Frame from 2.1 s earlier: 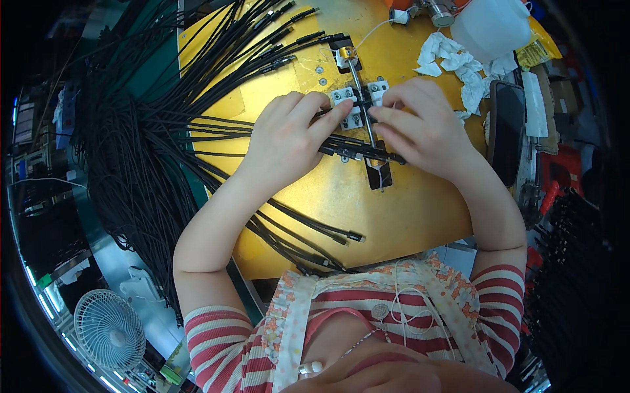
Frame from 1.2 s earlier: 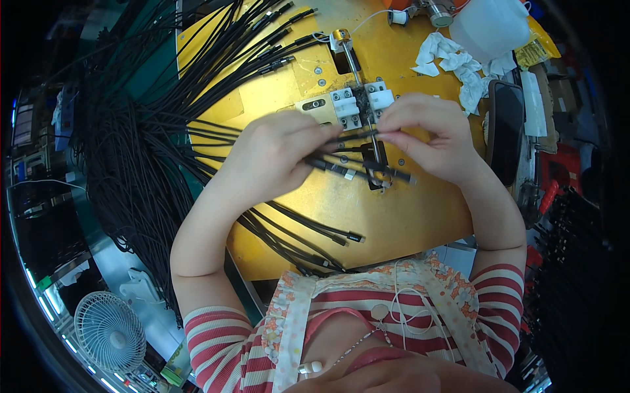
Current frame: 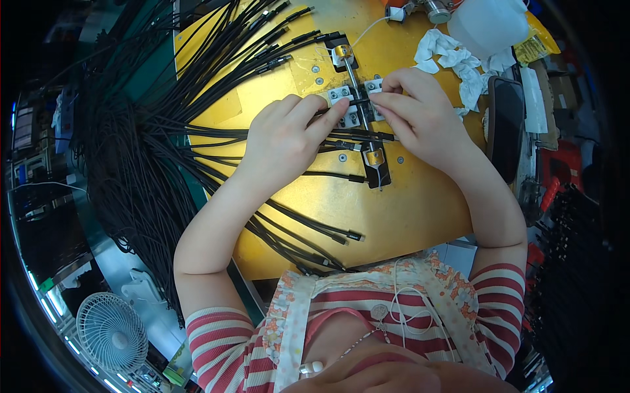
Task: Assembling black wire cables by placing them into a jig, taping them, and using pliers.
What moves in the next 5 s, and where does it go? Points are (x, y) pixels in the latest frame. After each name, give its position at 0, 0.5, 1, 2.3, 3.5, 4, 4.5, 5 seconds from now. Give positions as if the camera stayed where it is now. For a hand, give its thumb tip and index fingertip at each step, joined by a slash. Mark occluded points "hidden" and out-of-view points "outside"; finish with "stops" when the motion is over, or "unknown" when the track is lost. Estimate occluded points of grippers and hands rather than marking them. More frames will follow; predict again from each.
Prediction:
bunch of black cables: (330, 138) (330, 140) (321, 165) (328, 142) (325, 147) (325, 147) (329, 139) (333, 162)
left hand: (320, 127)/(344, 104) (311, 135)/(343, 105) (307, 165)/(336, 129) (306, 136)/(346, 106) (315, 135)/(343, 108) (312, 131)/(343, 108) (320, 147)/(328, 109) (320, 175)/(329, 152)
right hand: (384, 110)/(380, 102) (397, 135)/(392, 125) (392, 138)/(390, 130) (388, 116)/(381, 105) (379, 106)/(377, 101) (384, 114)/(380, 106) (382, 143)/(382, 136) (380, 154)/(379, 148)

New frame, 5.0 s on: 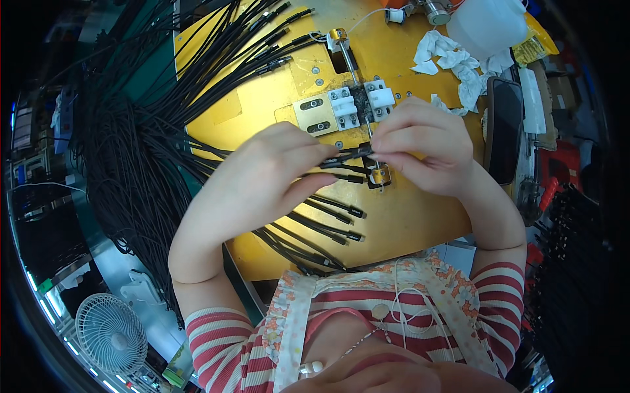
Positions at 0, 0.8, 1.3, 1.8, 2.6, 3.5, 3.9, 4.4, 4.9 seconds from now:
bunch of black cables: (333, 162) (319, 157) (318, 158) (317, 163) (298, 228) stops
bunch of black cables: (256, 67) (256, 67) (256, 67) (256, 67) (234, 75) (335, 165) (335, 163) (333, 168) (332, 144)
left hand: (319, 174)/(329, 152) (310, 129)/(343, 104) (306, 131)/(340, 106) (309, 134)/(334, 108) (226, 94)/(220, 75) (316, 152)/(334, 128) (331, 143)/(340, 123) (337, 146)/(341, 126) (313, 137)/(344, 107)
right hand: (379, 153)/(378, 147) (376, 105)/(378, 100) (383, 113)/(380, 104) (386, 122)/(377, 108) (393, 101)/(388, 93) (364, 167)/(351, 153) (376, 140)/(371, 134) (377, 138)/(375, 131) (379, 102)/(378, 98)

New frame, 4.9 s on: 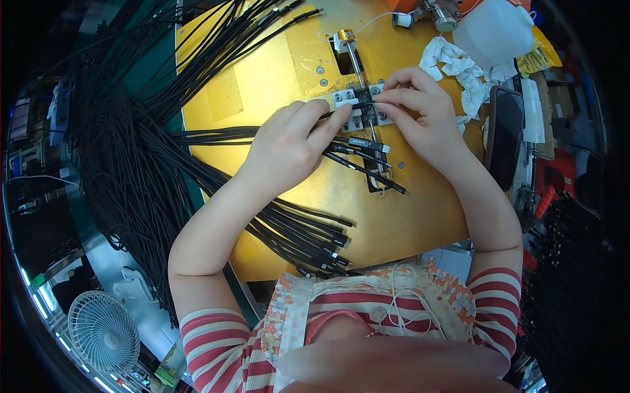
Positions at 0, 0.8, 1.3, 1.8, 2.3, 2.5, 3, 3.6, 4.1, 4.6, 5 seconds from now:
bunch of black cables: (335, 145) (333, 148) (331, 142) (333, 150) (332, 150) (330, 150) (330, 143) (331, 148) (329, 147) (331, 137) (322, 162)
left hand: (315, 138)/(348, 109) (322, 136)/(347, 110) (305, 134)/(342, 106) (317, 137)/(344, 108) (319, 136)/(347, 110) (320, 136)/(347, 111) (309, 139)/(343, 111) (302, 136)/(346, 108) (311, 142)/(346, 110) (308, 137)/(336, 108) (297, 167)/(342, 129)
right hand: (383, 105)/(382, 101) (387, 152)/(382, 146) (383, 128)/(380, 120) (381, 107)/(379, 101) (387, 117)/(384, 109) (385, 147)/(384, 132) (382, 137)/(380, 128) (384, 107)/(383, 103) (371, 140)/(366, 128) (383, 128)/(381, 119) (383, 143)/(381, 137)

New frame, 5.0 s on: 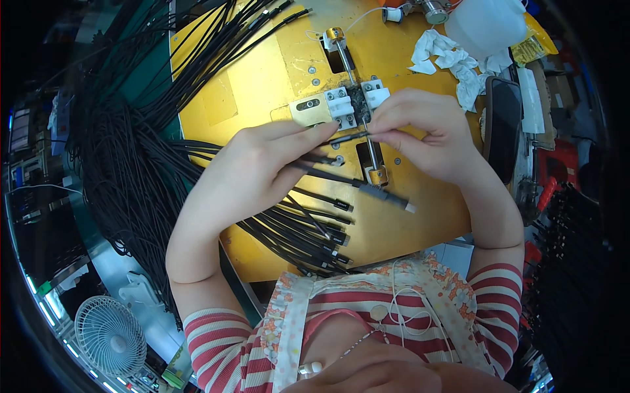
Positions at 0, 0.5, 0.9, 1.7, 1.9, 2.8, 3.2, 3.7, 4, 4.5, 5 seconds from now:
bunch of black cables: (315, 162) (325, 140) (324, 143) (323, 151) (325, 165) (328, 136) (334, 133) (328, 120) (316, 141) (312, 174) (312, 174)
left hand: (291, 168)/(334, 127) (300, 132)/(337, 105) (307, 141)/(337, 109) (299, 147)/(322, 120) (306, 167)/(325, 147) (311, 133)/(339, 105) (315, 136)/(341, 106) (302, 130)/(325, 103) (293, 157)/(315, 127) (310, 133)/(338, 106) (310, 129)/(339, 103)
right hand: (376, 139)/(374, 133) (375, 102)/(374, 97) (379, 115)/(373, 105) (374, 138)/(371, 127) (368, 154)/(365, 141) (384, 116)/(383, 109) (389, 135)/(393, 123) (390, 117)/(385, 106) (389, 123)/(388, 115) (373, 105)/(373, 100) (378, 110)/(374, 100)

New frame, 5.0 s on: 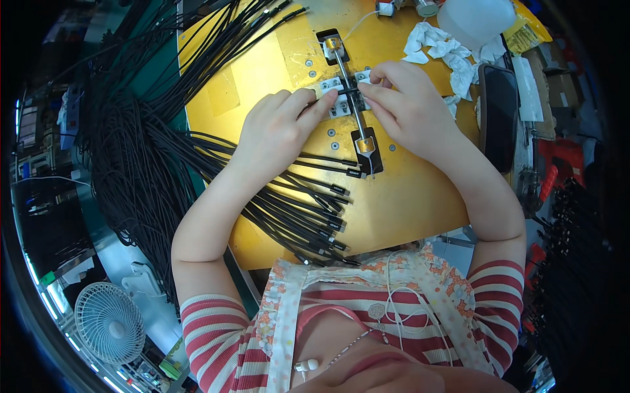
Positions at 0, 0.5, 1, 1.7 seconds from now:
bunch of black cables: (295, 220) (295, 220) (287, 243) (273, 227)
bunch of black cables: (307, 162) (309, 162) (305, 241) (282, 219)
bunch of black cables: (224, 42) (224, 42) (224, 42) (247, 87)
left hand: (307, 121)/(333, 95) (316, 120)/(333, 94) (302, 234)/(285, 223) (235, 116)/(227, 93)
right hand: (372, 101)/(367, 91) (374, 105)/(369, 96) (379, 98)/(385, 98) (376, 96)/(379, 92)

